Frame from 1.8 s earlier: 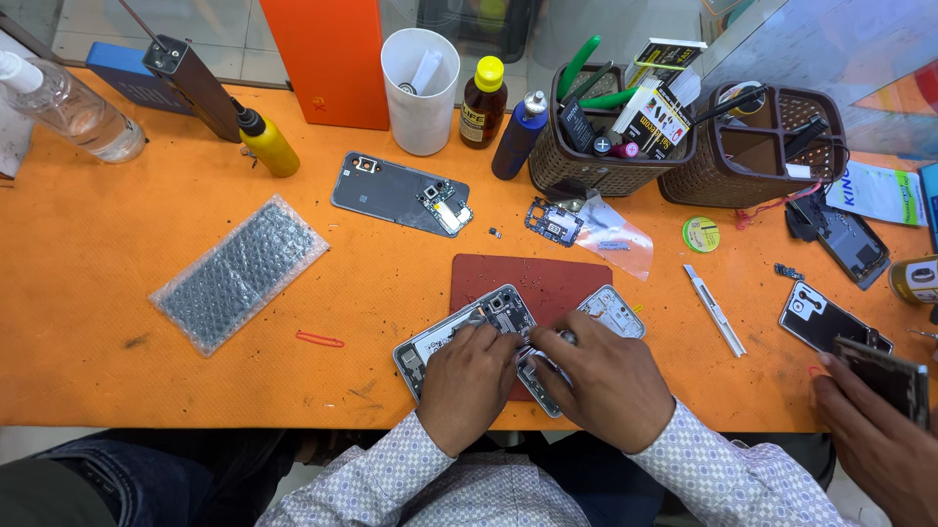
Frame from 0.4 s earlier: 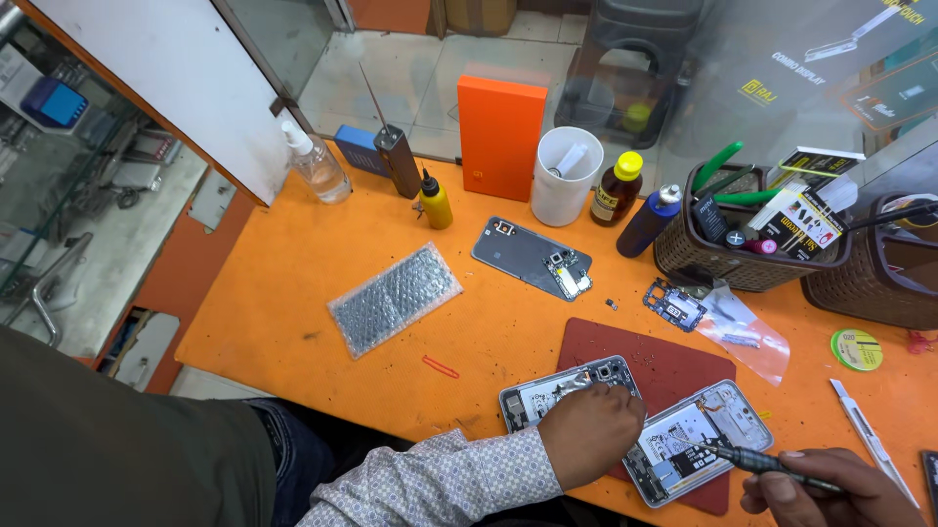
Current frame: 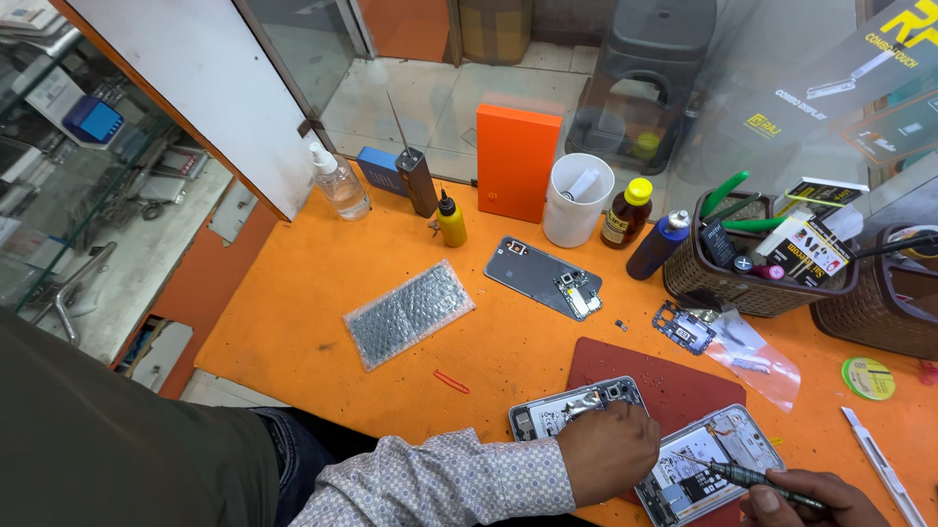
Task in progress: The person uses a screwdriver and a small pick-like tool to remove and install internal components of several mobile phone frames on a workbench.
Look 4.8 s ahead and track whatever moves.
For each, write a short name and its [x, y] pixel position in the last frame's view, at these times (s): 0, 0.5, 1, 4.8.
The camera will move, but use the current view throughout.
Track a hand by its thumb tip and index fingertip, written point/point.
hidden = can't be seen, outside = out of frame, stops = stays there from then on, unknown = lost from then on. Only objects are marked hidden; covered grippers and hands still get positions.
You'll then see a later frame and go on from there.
dark precision screwdriver: [744, 477] [757, 496] [751, 487] hidden
opened phone frame with camera and black board cover: [577, 417] [587, 422] [590, 427] [609, 420]
left hand: [632, 454]/[628, 434] [639, 459]/[631, 444] [603, 401]/[604, 385] outside/[525, 509]
right hand: [762, 481]/[771, 476] [772, 513]/[780, 494] [766, 506]/[770, 489] unknown

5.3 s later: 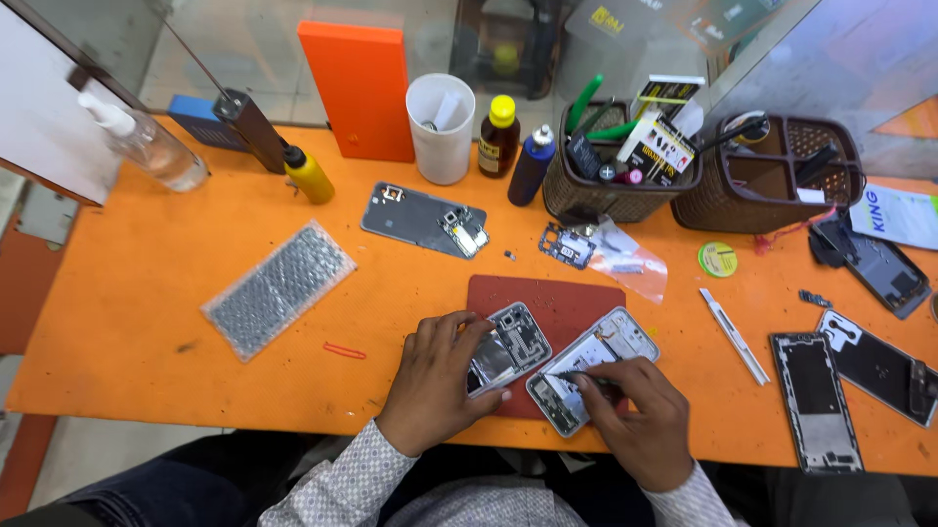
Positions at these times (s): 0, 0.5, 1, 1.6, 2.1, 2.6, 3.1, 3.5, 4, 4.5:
dark precision screwdriver: [586, 379] [578, 384] [530, 350] hidden hidden hidden [550, 361] [569, 355] [560, 346] [557, 343]
opened phone frame with camera and black board cover: [487, 359] [488, 356] [474, 341] [474, 341] [474, 341] [473, 348] [474, 351] [473, 353] [471, 353] [478, 361]
left hand: [501, 396]/[485, 325] [503, 397]/[493, 334] outside/[360, 396] [149, 412]/[27, 341] outside [492, 372]/[488, 340] [518, 379]/[514, 354] [514, 373]/[511, 363] [502, 380]/[506, 365] [486, 296]/[477, 296]
right hand: [581, 382]/[591, 373] [559, 385]/[566, 369] [530, 368]/[551, 351] [533, 359]/[552, 342] [526, 366]/[522, 341] [532, 384]/[525, 350] [546, 381]/[545, 360] [566, 372]/[570, 356] [552, 366]/[557, 347] [536, 354]/[566, 352]

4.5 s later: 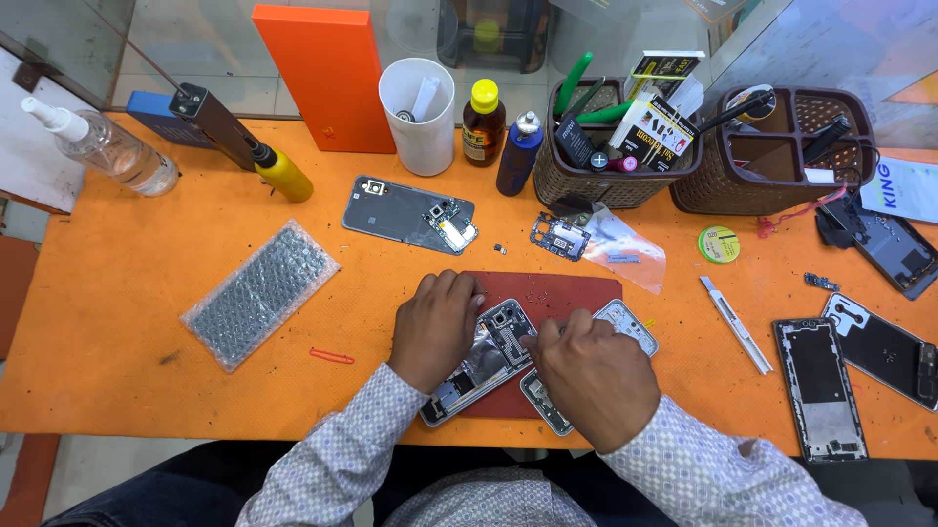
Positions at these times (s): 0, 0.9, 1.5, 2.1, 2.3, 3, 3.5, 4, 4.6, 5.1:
dark precision screwdriver: [553, 346] [547, 342] [555, 345] [574, 345] [566, 339] [556, 328] [526, 330] [551, 323] [549, 324] [563, 333]
left hand: [480, 300]/[471, 300] [518, 372]/[509, 350] [518, 368]/[510, 345] [502, 346]/[501, 339] [479, 324]/[478, 319] [464, 312]/[467, 303] [461, 309]/[463, 290] [512, 359]/[509, 335] stops
right hand: [533, 357]/[563, 354] [541, 376]/[532, 341] [551, 363]/[556, 335] [569, 358]/[578, 342] [563, 354]/[570, 335] [542, 359]/[543, 338] [544, 354]/[537, 339] [544, 350]/[535, 326] [540, 344]/[543, 325] [559, 347]/[563, 329]

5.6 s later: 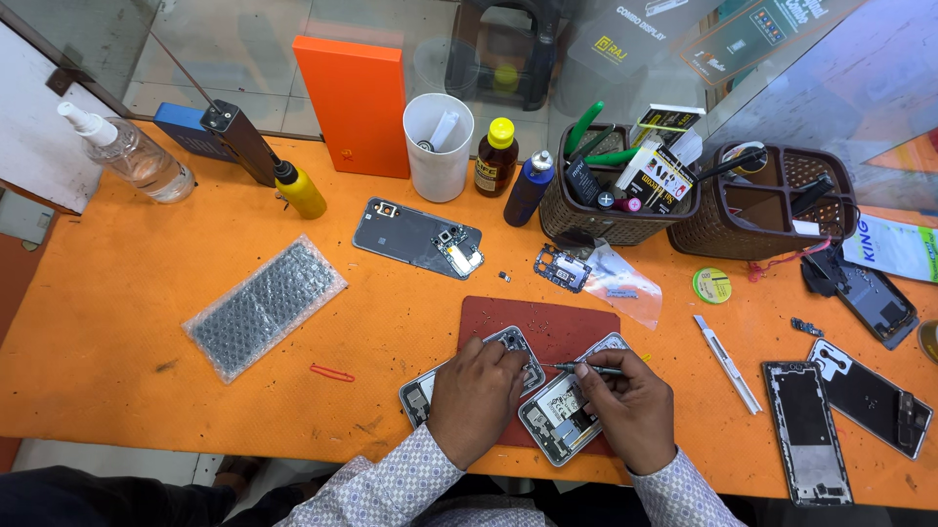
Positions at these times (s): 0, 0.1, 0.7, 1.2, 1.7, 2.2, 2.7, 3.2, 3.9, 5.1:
dark precision screwdriver: [586, 369] [586, 367] [569, 367] [562, 359] [562, 360] [559, 364] [559, 360] [552, 364] [580, 368] [621, 407]
right hand: [582, 371]/[587, 365] [582, 371]/[587, 364] [559, 390]/[558, 372] [557, 379]/[565, 359] [559, 379]/[568, 361] [557, 383]/[567, 365] [550, 387]/[554, 368] [552, 387]/[548, 365] [580, 382]/[586, 363] [617, 416]/[628, 402]

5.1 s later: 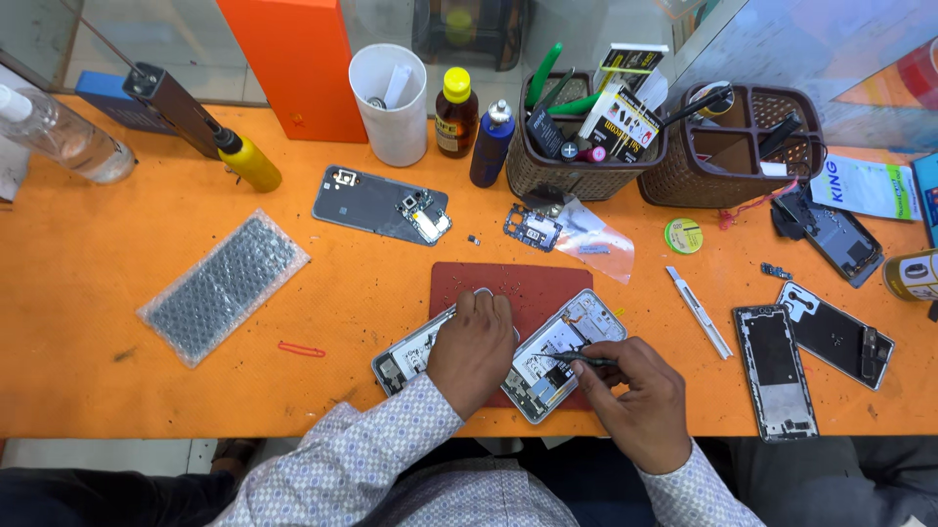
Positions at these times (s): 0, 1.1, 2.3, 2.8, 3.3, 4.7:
dark precision screwdriver: [583, 359] [540, 339] [542, 346] [543, 348] [540, 349] [515, 299]
left hand: [501, 330]/[491, 323] [494, 324]/[482, 313] [495, 338]/[498, 326] [491, 338]/[490, 328] [500, 341]/[500, 330] [473, 387]/[446, 309]
right hand: [580, 368]/[590, 353] [531, 357]/[540, 341] [535, 366]/[540, 346] [536, 365]/[541, 345] [534, 368]/[540, 349] [507, 312]/[516, 300]

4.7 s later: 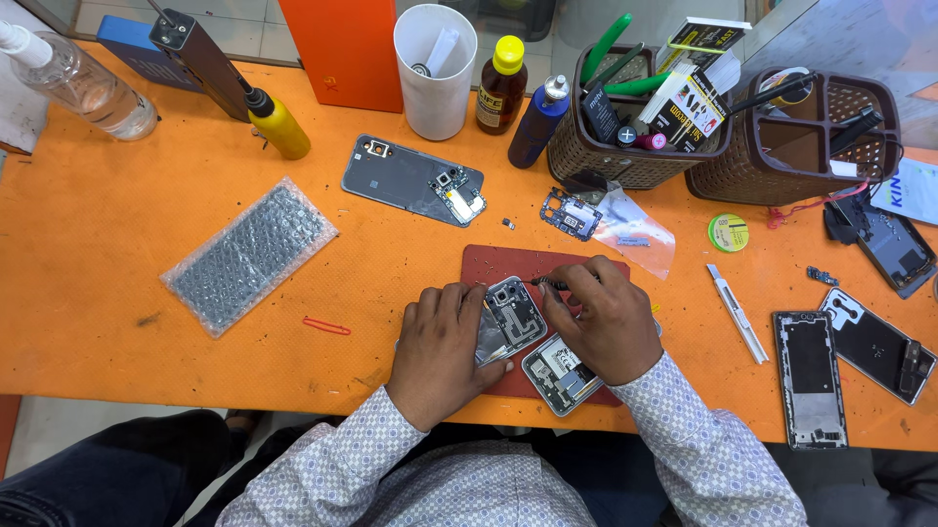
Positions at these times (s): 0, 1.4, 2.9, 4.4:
dark precision screwdriver: [554, 283] [521, 268] [546, 279] [545, 296]
left hand: [502, 370]/[478, 288] [505, 355]/[480, 285] [504, 286]/[519, 279] [472, 291]/[483, 257]
right hand: [544, 295]/[555, 283] [526, 286]/[527, 271] [550, 294]/[552, 278] [538, 321]/[541, 299]

